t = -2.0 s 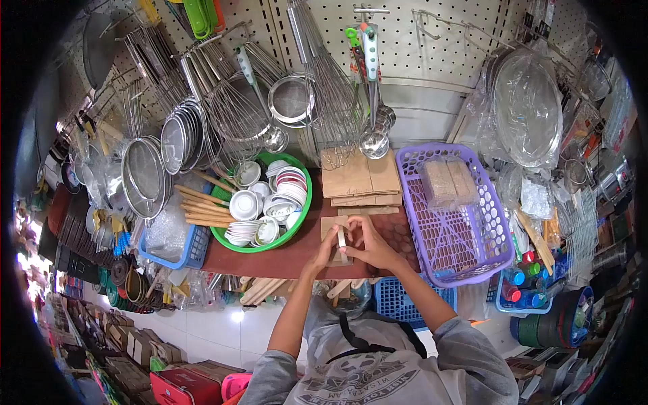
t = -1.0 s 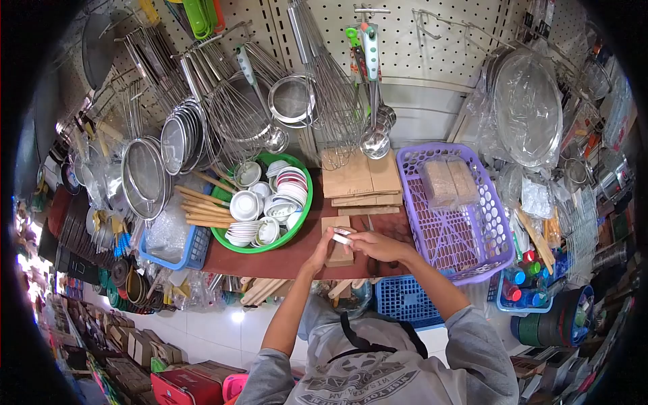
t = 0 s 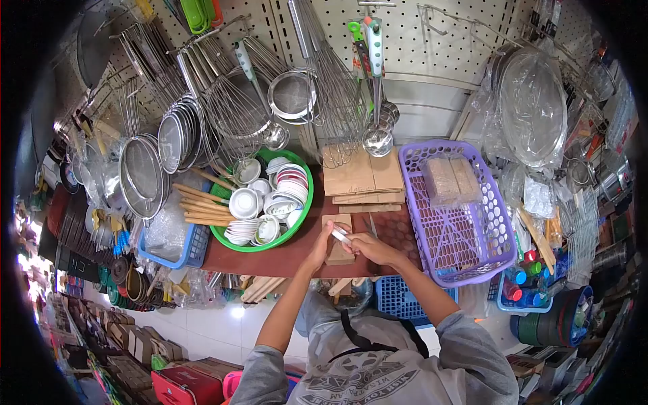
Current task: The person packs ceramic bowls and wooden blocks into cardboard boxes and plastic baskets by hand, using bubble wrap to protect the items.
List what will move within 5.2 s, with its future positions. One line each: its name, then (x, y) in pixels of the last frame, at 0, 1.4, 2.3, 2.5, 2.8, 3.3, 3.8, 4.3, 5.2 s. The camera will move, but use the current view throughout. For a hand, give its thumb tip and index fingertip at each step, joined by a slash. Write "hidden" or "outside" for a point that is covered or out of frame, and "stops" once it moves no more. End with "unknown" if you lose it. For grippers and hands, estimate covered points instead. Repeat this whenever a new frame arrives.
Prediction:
roll of clear tape: (340, 236) (337, 232) (339, 234) (339, 234) (332, 232) (335, 230) (340, 230) (332, 238) (330, 246)
left hand: (329, 220)/(347, 229) (324, 217)/(341, 228) (324, 217)/(342, 229) (325, 218)/(343, 229) (313, 214)/(337, 226) (317, 213)/(341, 227) (308, 216)/(345, 223) (300, 225)/(335, 222) (332, 265)/(326, 256)
right hand: (350, 244)/(351, 253) (348, 241)/(342, 248) (350, 239)/(343, 248) (351, 241)/(343, 249) (348, 238)/(339, 227) (351, 241)/(352, 236) (360, 231)/(358, 225) (352, 233)/(350, 232) (351, 238)/(350, 238)

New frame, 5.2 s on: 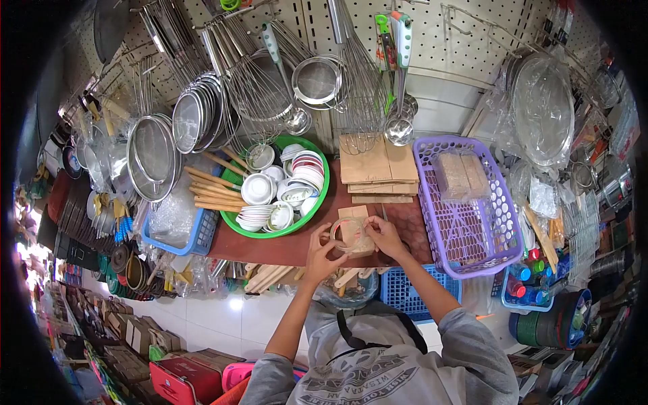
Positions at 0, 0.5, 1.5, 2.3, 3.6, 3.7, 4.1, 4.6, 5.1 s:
roll of clear tape: (345, 234) (338, 233) (334, 226) (336, 223) stops
black-handled scissors: (390, 235) (390, 235) (390, 235) (390, 235) (387, 238) (387, 238) (384, 256) (358, 217) (366, 216)
left hand: (347, 253)/(342, 244) (337, 240)/(330, 233) (351, 245)/(338, 222) (353, 245)/(342, 217) stops
right hand: (366, 227)/(364, 227) (362, 227)/(360, 229) (360, 228)/(360, 229) (359, 229)/(363, 230) (387, 251)/(401, 236) (389, 254)/(399, 239) (388, 268)/(388, 256) (359, 231)/(371, 215) (359, 229)/(369, 216)

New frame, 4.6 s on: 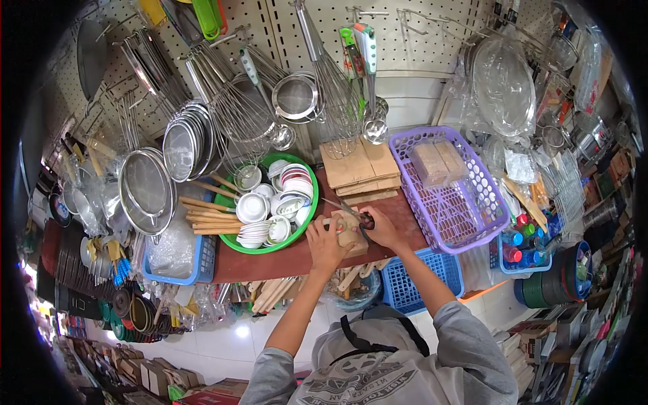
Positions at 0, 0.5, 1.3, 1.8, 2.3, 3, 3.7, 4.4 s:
roll of clear tape: (334, 223) (333, 224) (332, 224) (332, 231) (331, 233) (330, 234) stops
black-handled scissors: (353, 214) (358, 215) (359, 215) (372, 218) (371, 261) (351, 261) (348, 259) (375, 246)
left hand: (353, 244)/(336, 215) (350, 242)/(337, 219) (339, 241)/(334, 219) (338, 243)/(335, 220) (337, 244)/(335, 221) (336, 245)/(333, 222) (336, 245)/(332, 223) (336, 245)/(323, 226)
right hand: (354, 229)/(363, 213) (354, 228)/(361, 214) (354, 227)/(361, 214) (366, 227)/(370, 227) (368, 261)/(372, 276) (347, 257)/(349, 271) (343, 256)/(348, 269) (371, 247)/(375, 258)

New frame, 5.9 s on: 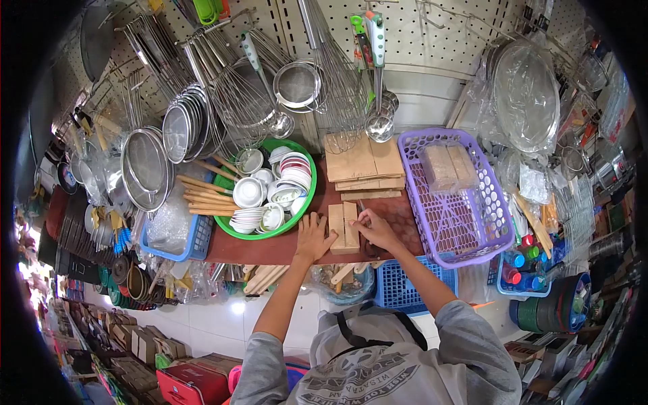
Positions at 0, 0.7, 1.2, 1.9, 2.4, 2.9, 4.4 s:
left hand: (334, 233)/(324, 219) (340, 229)/(327, 210) (343, 227)/(330, 213) (341, 225)/(328, 212) (339, 228)/(328, 212) (327, 235)/(322, 224) (163, 239)/(156, 232)
right hand: (352, 223)/(362, 221) (346, 227)/(361, 224) (346, 227)/(361, 223) (345, 227)/(360, 222) (346, 227)/(359, 221) (339, 224)/(343, 218) (166, 228)/(166, 224)

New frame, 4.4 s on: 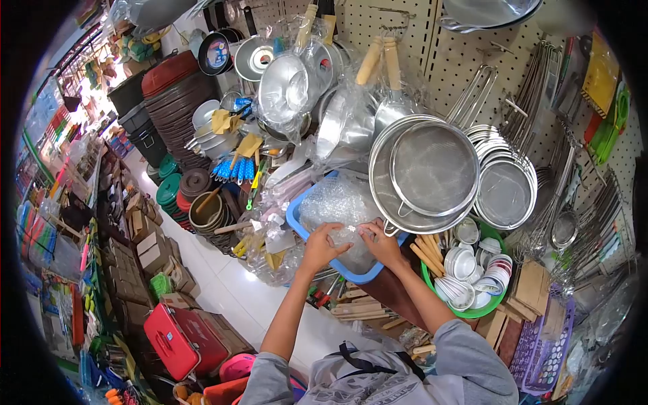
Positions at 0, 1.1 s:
left hand: (350, 244)/(341, 228) (327, 244)/(337, 242)
right hand: (360, 234)/(360, 228) (362, 235)/(373, 216)

